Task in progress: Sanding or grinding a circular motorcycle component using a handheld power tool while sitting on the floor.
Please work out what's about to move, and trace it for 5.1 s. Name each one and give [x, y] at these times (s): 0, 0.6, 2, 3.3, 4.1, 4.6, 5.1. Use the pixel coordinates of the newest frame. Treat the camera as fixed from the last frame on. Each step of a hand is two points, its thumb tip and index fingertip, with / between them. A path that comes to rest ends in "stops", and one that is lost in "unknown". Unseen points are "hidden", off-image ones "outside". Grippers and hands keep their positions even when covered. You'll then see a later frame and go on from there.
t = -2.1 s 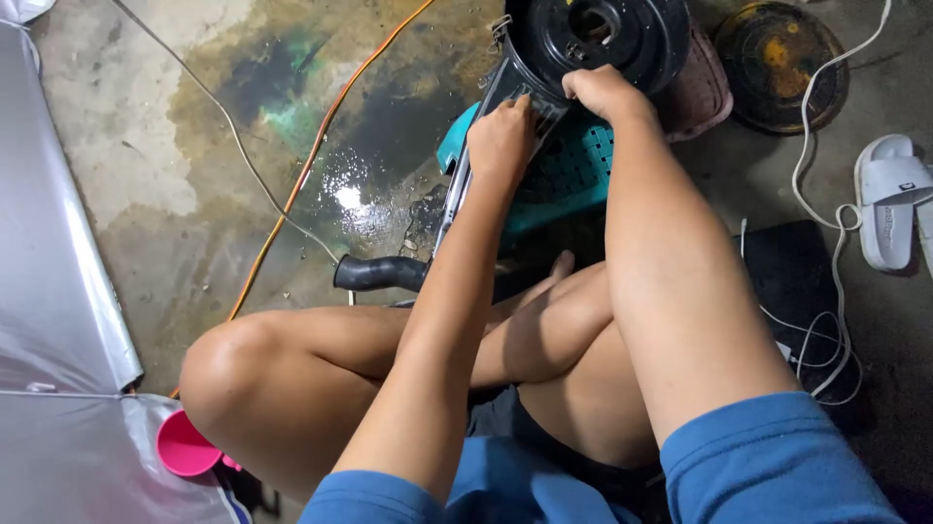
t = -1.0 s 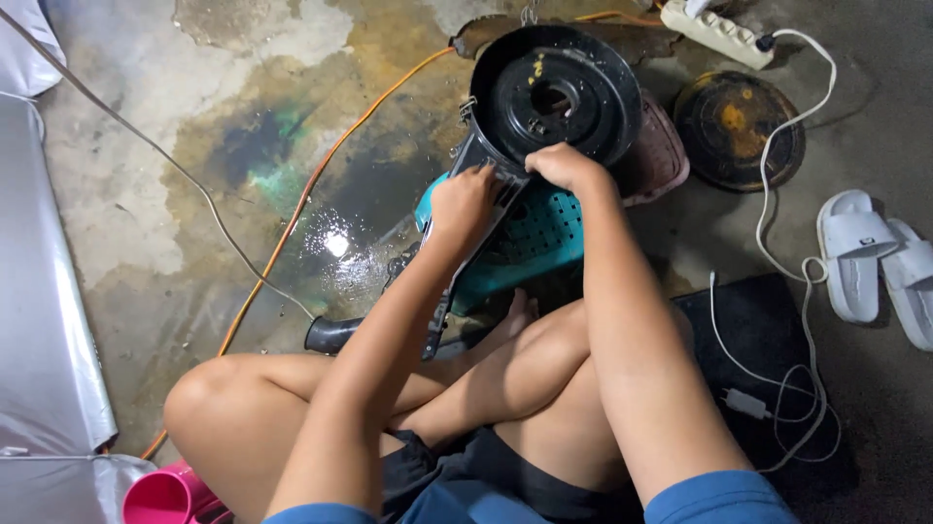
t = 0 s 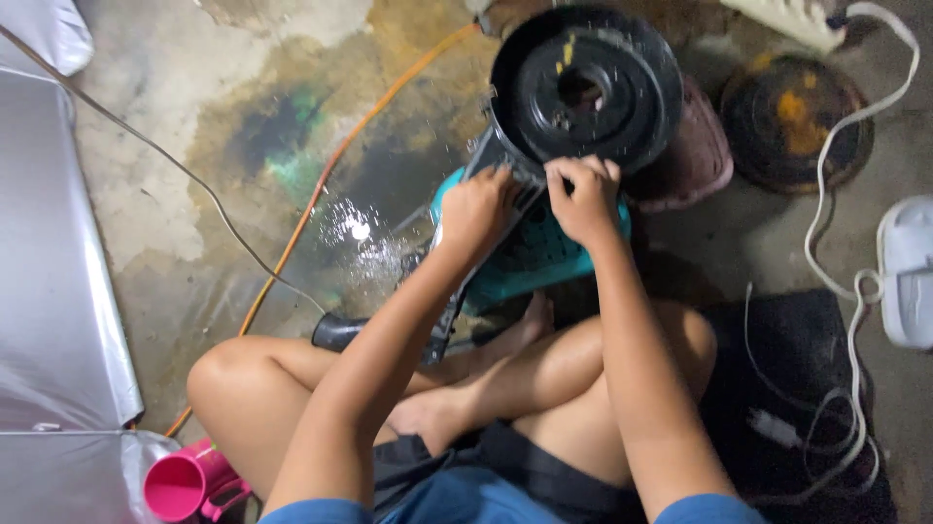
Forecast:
black round air cleaner housing with snorkel: [536, 143] [542, 155] [541, 154] [547, 156] [524, 174] [495, 165] [507, 162]
small reddish-brown sandpaper piece: hidden hidden hidden hidden [478, 206] [500, 196] [501, 188]
left hand: [512, 189]/[504, 188] [511, 211]/[501, 213] [529, 192]/[519, 189] [516, 204]/[512, 200] [437, 249]/[435, 224] [433, 305]/[411, 244] [443, 309]/[417, 244]
right hand: [552, 172]/[545, 171] [548, 180]/[542, 180] [552, 183]/[546, 185] [531, 186]/[524, 177] [496, 232]/[466, 211] [508, 216]/[497, 197] [504, 202]/[496, 186]

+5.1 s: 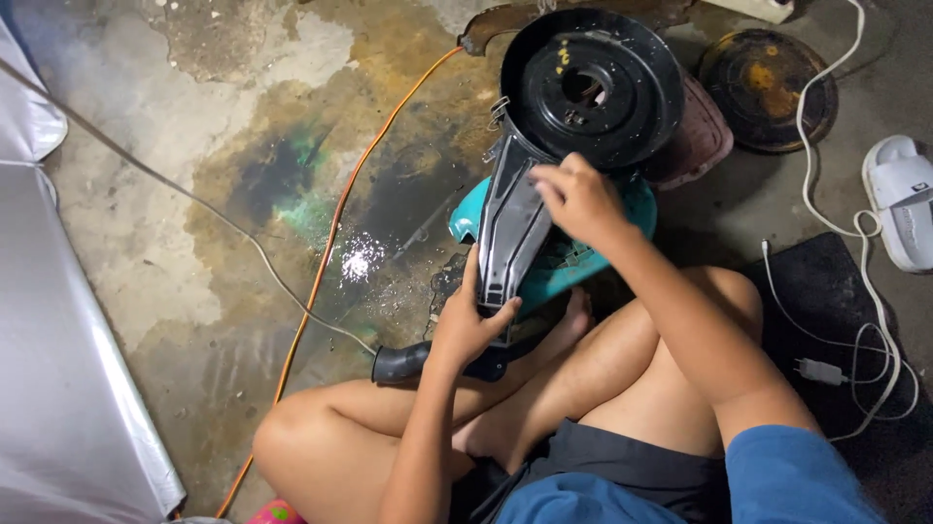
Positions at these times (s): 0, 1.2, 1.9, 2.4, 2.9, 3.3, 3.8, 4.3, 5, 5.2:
small reddish-brown sandpaper piece: [536, 178] [530, 189] [532, 174] [516, 201] [538, 171] [527, 183] [536, 170] [522, 180] [517, 186] [535, 163]
left hand: [519, 300]/[472, 246] [524, 303]/[471, 239] [523, 301]/[470, 239] [514, 309]/[470, 238] [515, 310]/[472, 239] [514, 310]/[471, 241] [515, 308]/[470, 238] [502, 287]/[473, 239] stops
right hand: [542, 190]/[531, 177] [530, 198]/[526, 187] [534, 185]/[531, 174] [522, 213]/[511, 198] [545, 184]/[539, 170] [534, 197]/[523, 185] [548, 183]/[535, 172] [531, 191]/[517, 182] [527, 199]/[513, 184] [543, 171]/[533, 160]

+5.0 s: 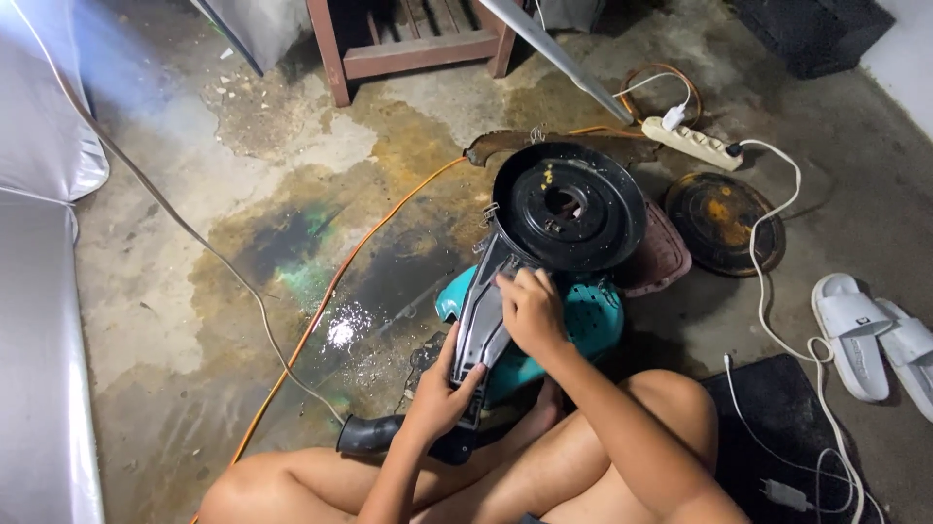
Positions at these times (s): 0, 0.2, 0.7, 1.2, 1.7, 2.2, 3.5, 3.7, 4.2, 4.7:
small reddish-brown sandpaper piece: [500, 279] [517, 262] [496, 285] [500, 276] [474, 304] [485, 285] [482, 285] [469, 307] [476, 290] [481, 316]
right hand: [508, 292]/[496, 278] [524, 270]/[516, 260] [503, 294]/[491, 283] [512, 281]/[498, 276] [483, 320]/[478, 323] [497, 289]/[488, 286] [496, 287]/[487, 284] [481, 309]/[472, 308] [490, 295]/[483, 292] [469, 328]/[486, 318]

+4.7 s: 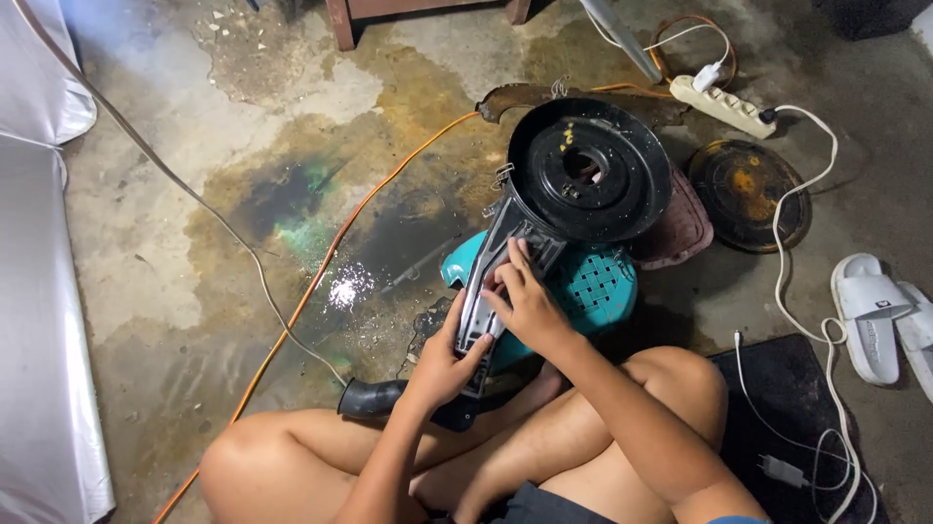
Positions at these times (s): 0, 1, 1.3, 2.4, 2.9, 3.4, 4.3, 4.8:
small reddish-brown sandpaper piece: [494, 281] [506, 266] [509, 266] [508, 276] [490, 295] [501, 260] [493, 254] [480, 267]
left hand: [488, 336]/[463, 289] [487, 337]/[461, 290] [489, 338]/[462, 289] [467, 328]/[463, 288] stops
right hand: [481, 293]/[500, 283] [494, 274]/[507, 241] [498, 273]/[508, 244] [496, 289]/[511, 256] [477, 310]/[482, 273] [493, 269]/[494, 242] [479, 270]/[493, 232] [471, 281]/[477, 240]

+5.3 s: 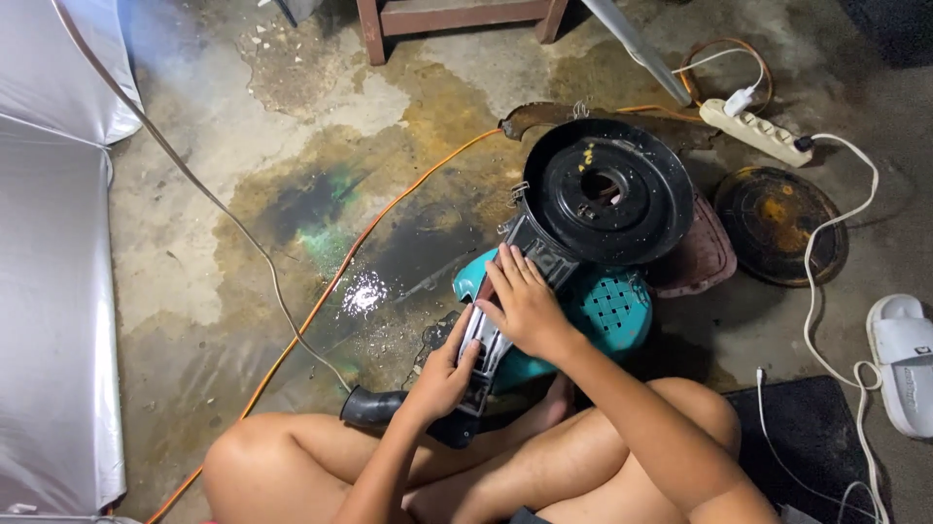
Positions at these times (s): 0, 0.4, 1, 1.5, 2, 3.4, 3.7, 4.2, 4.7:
small reddish-brown sandpaper piece: [487, 288] [503, 258] [506, 254] [492, 273] [489, 281] [502, 258] [501, 258] [482, 295] [495, 269]
right hand: [475, 304]/[487, 261] [488, 278]/[502, 239] [497, 269]/[509, 231] [481, 290]/[490, 253] [477, 295]/[487, 259] [494, 270]/[506, 239] [491, 270]/[504, 239] [472, 307]/[477, 272] [484, 281]/[494, 248]

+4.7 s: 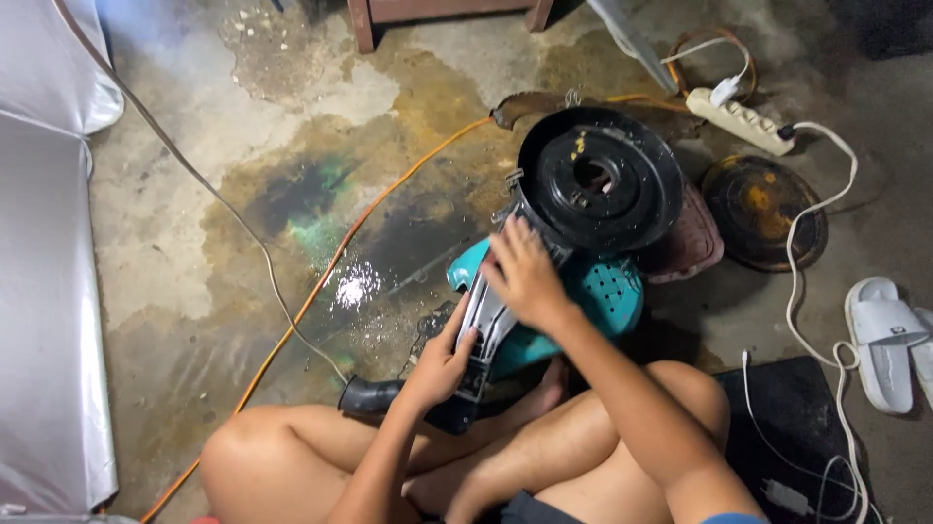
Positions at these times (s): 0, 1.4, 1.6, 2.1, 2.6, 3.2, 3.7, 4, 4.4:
small reddish-brown sandpaper piece: [490, 259] [483, 275] [497, 249] [482, 278] [492, 260] [489, 263] [482, 275] [477, 283] [485, 268]
right hand: [480, 271]/[489, 239] [473, 288]/[479, 257] [487, 263]/[496, 231] [474, 290]/[480, 257] [482, 269]/[490, 244] [481, 270]/[487, 243] [474, 285]/[477, 256] [468, 297]/[471, 270] [474, 279]/[478, 256]

